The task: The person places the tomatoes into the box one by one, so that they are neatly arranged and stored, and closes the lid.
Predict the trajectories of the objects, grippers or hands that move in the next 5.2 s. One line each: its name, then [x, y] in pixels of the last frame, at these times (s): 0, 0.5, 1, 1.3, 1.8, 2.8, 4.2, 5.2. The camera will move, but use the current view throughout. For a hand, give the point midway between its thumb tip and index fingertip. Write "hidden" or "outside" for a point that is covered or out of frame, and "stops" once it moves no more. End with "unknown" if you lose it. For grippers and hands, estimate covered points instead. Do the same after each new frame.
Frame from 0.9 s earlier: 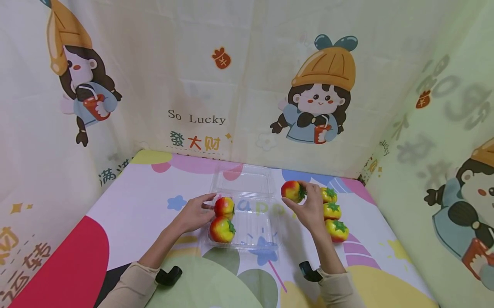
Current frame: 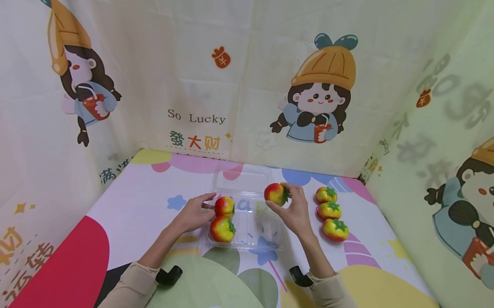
red and yellow tomato: [276, 195] [265, 199] [259, 201] [255, 203] [249, 206] [244, 209] stops
right hand: [274, 195] [263, 200] [256, 202] [252, 204] [247, 207] [243, 209] [247, 209] [268, 211]

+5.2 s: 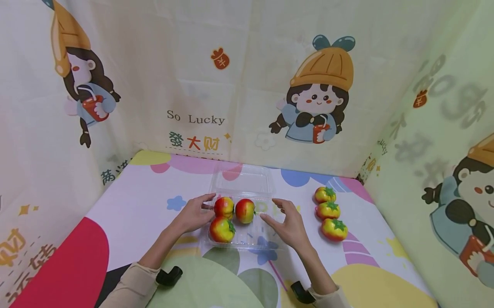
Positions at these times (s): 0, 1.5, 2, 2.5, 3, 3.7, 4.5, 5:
right hand: [268, 211] [295, 214] [305, 214] [313, 214] [323, 217] [329, 220] [336, 228] [339, 229]

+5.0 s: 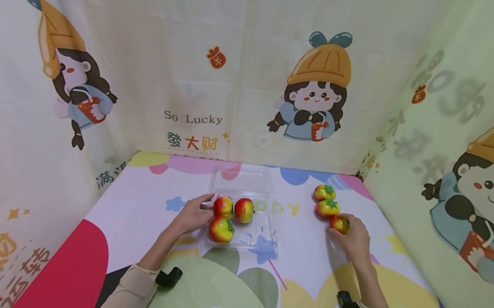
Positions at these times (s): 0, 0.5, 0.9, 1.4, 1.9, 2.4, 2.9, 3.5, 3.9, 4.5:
red and yellow tomato: [339, 225] [336, 224] [333, 225] [325, 226] [315, 225] [307, 222] [297, 220] [283, 221] [271, 222] [258, 225]
right hand: [338, 227] [337, 223] [334, 224] [327, 224] [316, 225] [308, 221] [298, 219] [281, 222] [269, 222] [255, 223]

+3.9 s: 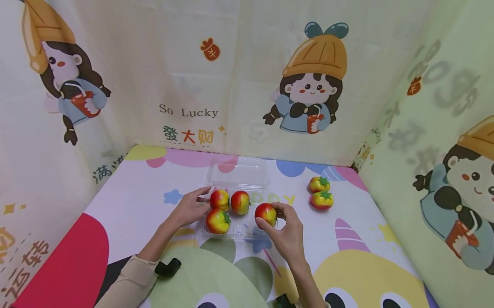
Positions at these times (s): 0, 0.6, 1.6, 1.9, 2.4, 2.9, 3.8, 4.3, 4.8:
red and yellow tomato: [266, 216] [253, 218] [242, 220] stops
right hand: [264, 215] [250, 216] [238, 218] [237, 219] [238, 219] [248, 217] [271, 210] [283, 207] [293, 203]

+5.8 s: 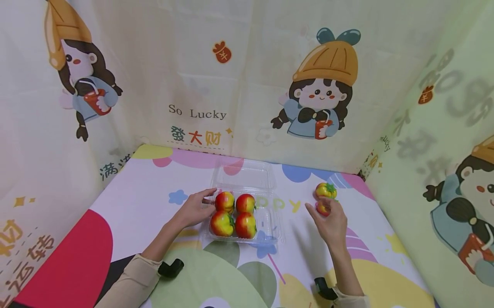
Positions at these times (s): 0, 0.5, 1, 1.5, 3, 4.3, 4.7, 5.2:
right hand: [316, 205] [322, 206] [326, 206] [327, 206] [332, 208] [336, 208] [333, 206] [329, 204]

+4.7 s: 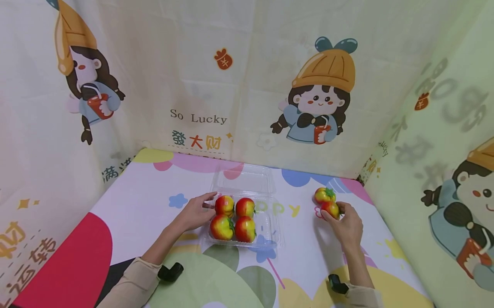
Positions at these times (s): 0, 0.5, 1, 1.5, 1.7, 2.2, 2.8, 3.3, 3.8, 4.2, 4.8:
red and yellow tomato: [330, 210] [324, 209] [319, 208] [314, 207] [312, 205] [305, 203] [297, 201] [291, 199] [283, 199] [277, 201] [269, 205]
right hand: [332, 210] [328, 208] [322, 208] [317, 206] [315, 205] [306, 203] [299, 200] [292, 199] [284, 199] [277, 200] [268, 203]

